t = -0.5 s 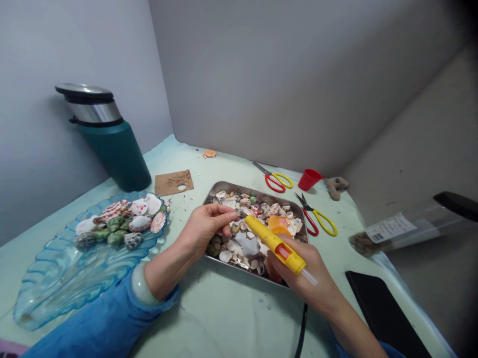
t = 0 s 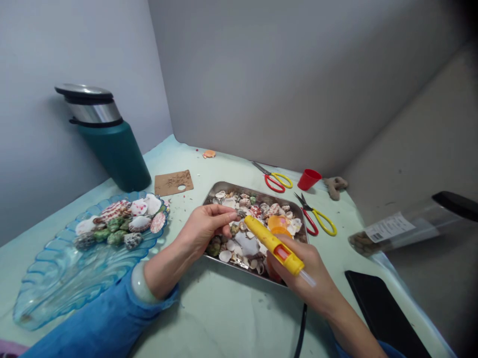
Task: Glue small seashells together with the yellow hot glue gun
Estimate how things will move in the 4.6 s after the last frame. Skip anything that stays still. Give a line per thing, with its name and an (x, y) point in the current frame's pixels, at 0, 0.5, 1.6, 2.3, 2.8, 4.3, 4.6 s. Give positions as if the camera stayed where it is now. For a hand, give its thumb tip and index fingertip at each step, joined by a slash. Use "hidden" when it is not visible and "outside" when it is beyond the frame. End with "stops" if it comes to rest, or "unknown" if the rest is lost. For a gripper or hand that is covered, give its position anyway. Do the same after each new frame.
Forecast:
yellow hot glue gun: (276, 246) (275, 246) (266, 245) (260, 250) (261, 243) stops
small grayish seashell: (240, 214) (240, 214) (232, 211) (227, 207) (223, 203) (231, 208) (230, 209)
left hand: (240, 216)/(236, 216) (240, 215)/(235, 216) (232, 209)/(229, 210) (226, 205)/(225, 206) (223, 201)/(222, 202) (233, 209)/(229, 210) (231, 209)/(229, 209)
right hand: (270, 254)/(268, 258) (270, 253)/(267, 259) (276, 254)/(273, 251) (265, 247)/(265, 234) (232, 254)/(231, 252) (240, 238)/(240, 241) (235, 236)/(236, 238)

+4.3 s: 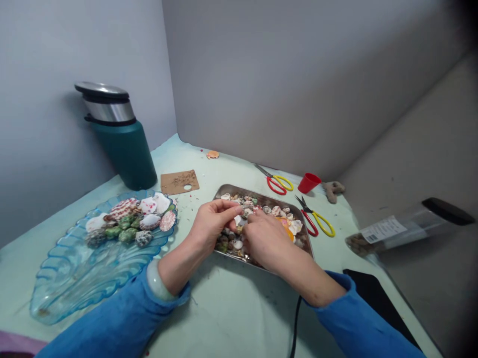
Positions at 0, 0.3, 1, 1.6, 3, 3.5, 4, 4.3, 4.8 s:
small grayish seashell: (243, 209) (242, 209) (254, 220) (259, 227) (262, 231) stops
left hand: (245, 209)/(240, 210) (244, 210)/(240, 209) (257, 221)/(252, 222) (260, 226)/(258, 227) (264, 229)/(262, 229) (262, 226)/(262, 227) (265, 229)/(263, 225) (262, 231)/(262, 226) (260, 234)/(261, 229)
right hand: (248, 237)/(248, 241) (243, 235)/(243, 237) (270, 228)/(268, 220) (267, 231)/(270, 227) (268, 232)/(273, 232) (271, 230)/(273, 222) (270, 231)/(268, 225) stops

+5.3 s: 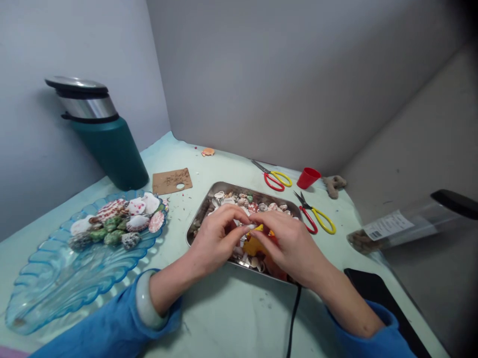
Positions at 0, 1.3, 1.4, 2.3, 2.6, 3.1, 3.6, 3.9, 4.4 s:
small white seashell: (252, 226) (248, 224) (249, 224) (250, 225) (250, 226) (250, 226) (249, 224) (249, 222) (246, 218)
left hand: (250, 226)/(250, 229) (245, 226)/(246, 223) (246, 226)/(247, 223) (250, 227)/(249, 223) (249, 227)/(248, 223) (246, 229)/(248, 226) (246, 231)/(248, 222) (249, 230)/(247, 218) (248, 223)/(243, 214)

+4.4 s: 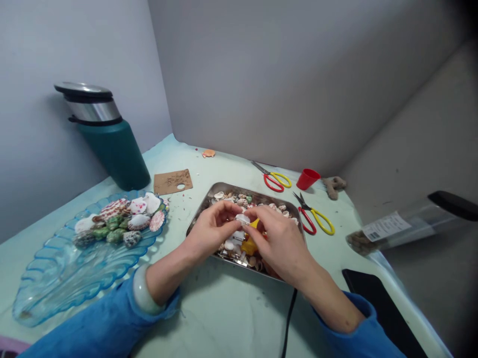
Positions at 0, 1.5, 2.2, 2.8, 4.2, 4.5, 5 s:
left hand: (246, 222)/(241, 213) (239, 227)/(245, 218) (242, 222)/(244, 219) (241, 220)/(242, 220) (239, 225)/(239, 226) (240, 223)/(239, 225) (236, 213)/(240, 222)
right hand: (249, 226)/(246, 219) (248, 229)/(244, 234) (244, 221)/(244, 227) stops

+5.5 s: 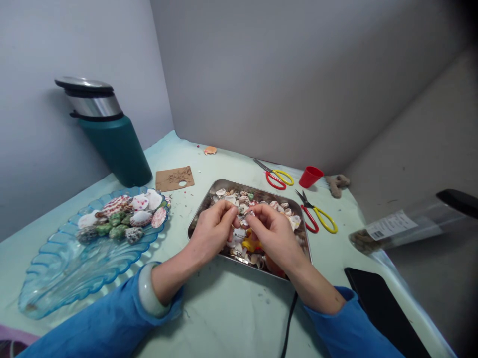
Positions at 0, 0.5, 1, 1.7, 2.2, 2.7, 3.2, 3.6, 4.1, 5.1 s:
left hand: (239, 208)/(237, 220) (243, 217)/(243, 219) (243, 217)/(242, 219) (244, 216)/(244, 213) (241, 216)/(244, 216) (246, 212)/(243, 211) (249, 217)/(246, 215) (245, 218)/(245, 217) (246, 216)/(245, 217) (242, 212)/(244, 217)

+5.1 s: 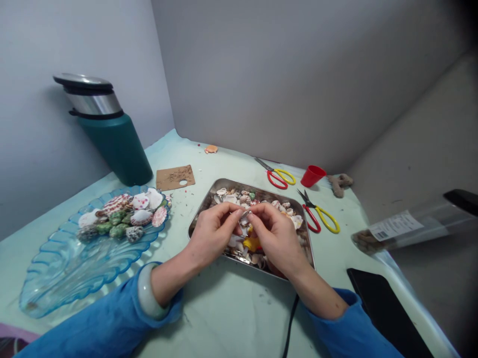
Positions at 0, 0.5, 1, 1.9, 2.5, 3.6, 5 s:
left hand: (244, 212)/(246, 216) (246, 218)/(247, 211) (242, 218)/(246, 211) (244, 220)/(249, 215) (245, 218)/(245, 212) (240, 209)/(240, 212) (227, 196)/(227, 205)
right hand: (249, 214)/(247, 217) (249, 214)/(246, 216) (248, 215)/(245, 216) (248, 217)/(246, 219) (248, 215)/(247, 218) (252, 212)/(250, 213) (258, 208)/(256, 208)

